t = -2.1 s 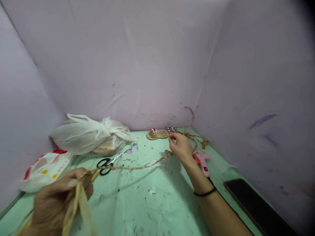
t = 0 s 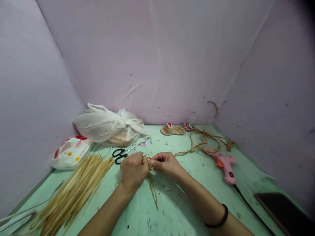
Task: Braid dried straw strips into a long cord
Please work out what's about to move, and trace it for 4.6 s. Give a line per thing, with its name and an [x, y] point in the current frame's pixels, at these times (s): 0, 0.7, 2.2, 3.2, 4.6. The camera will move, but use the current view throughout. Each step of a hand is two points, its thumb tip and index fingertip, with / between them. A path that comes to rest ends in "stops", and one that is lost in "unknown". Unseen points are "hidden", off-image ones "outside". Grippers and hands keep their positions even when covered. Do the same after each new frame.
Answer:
braided straw cord: [150, 163] [159, 159] [167, 146] [165, 147] [167, 147]
left hand: [141, 159]/[141, 163] [153, 163]/[153, 165] [164, 151]/[163, 153] [163, 152]/[163, 152] [166, 148]/[161, 145]
right hand: [150, 163]/[152, 166] [163, 158]/[162, 159] [170, 149]/[170, 151] [168, 154]/[163, 154] [168, 149]/[165, 150]

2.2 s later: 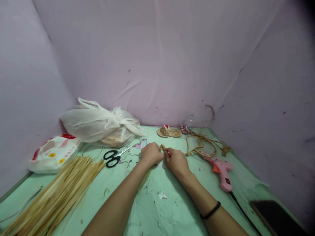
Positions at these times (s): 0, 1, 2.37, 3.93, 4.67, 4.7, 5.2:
left hand: [160, 154]/[158, 156] [159, 155]/[158, 155] [162, 151]/[158, 148] [164, 159]/[164, 162] [166, 153]/[166, 156] [166, 154]/[165, 156] [164, 155]/[162, 154]
right hand: [167, 152]/[166, 154] [164, 158]/[158, 157] [164, 153]/[161, 153] [165, 154]/[164, 155] [166, 154]/[164, 155] [166, 154]/[164, 155] [168, 157]/[168, 157]

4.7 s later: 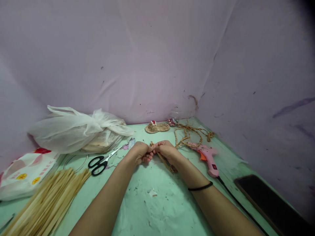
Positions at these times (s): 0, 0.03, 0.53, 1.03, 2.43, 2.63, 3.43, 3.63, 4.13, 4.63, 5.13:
flat dried straw strip: hidden hidden hidden hidden [62, 205] [82, 193] [140, 161] [140, 161] [141, 163] [162, 170] [165, 181]
left hand: [154, 150]/[154, 153] [154, 151]/[153, 153] [152, 152]/[149, 152] [150, 152]/[147, 152] [78, 173]/[75, 175] unknown

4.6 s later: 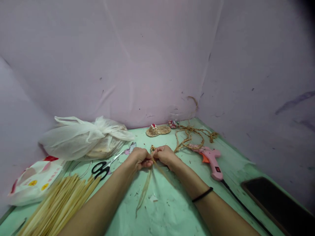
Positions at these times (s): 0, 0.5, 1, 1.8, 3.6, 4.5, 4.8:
flat dried straw strip: [163, 174] [166, 185] [169, 182] hidden hidden hidden hidden
right hand: [154, 158]/[152, 158] [155, 156]/[153, 156] [155, 158]/[155, 158] [156, 158]/[157, 159] [154, 162]/[153, 160] [157, 149]/[156, 148] [150, 157]/[149, 157]

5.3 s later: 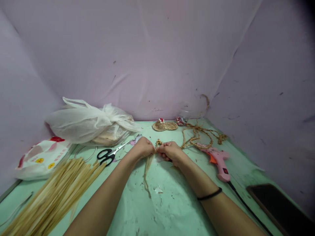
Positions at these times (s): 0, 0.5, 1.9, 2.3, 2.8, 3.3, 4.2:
left hand: [152, 153]/[153, 153] [159, 157]/[160, 158] [156, 153]/[155, 152] [155, 153]/[154, 152] [158, 158]/[157, 157] unknown

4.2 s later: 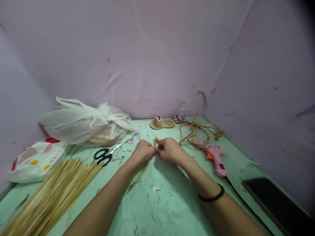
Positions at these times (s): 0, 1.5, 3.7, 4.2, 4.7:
flat dried straw strip: hidden hidden hidden [76, 194] [178, 158]
left hand: [154, 153]/[153, 153] [157, 162]/[158, 162] unknown

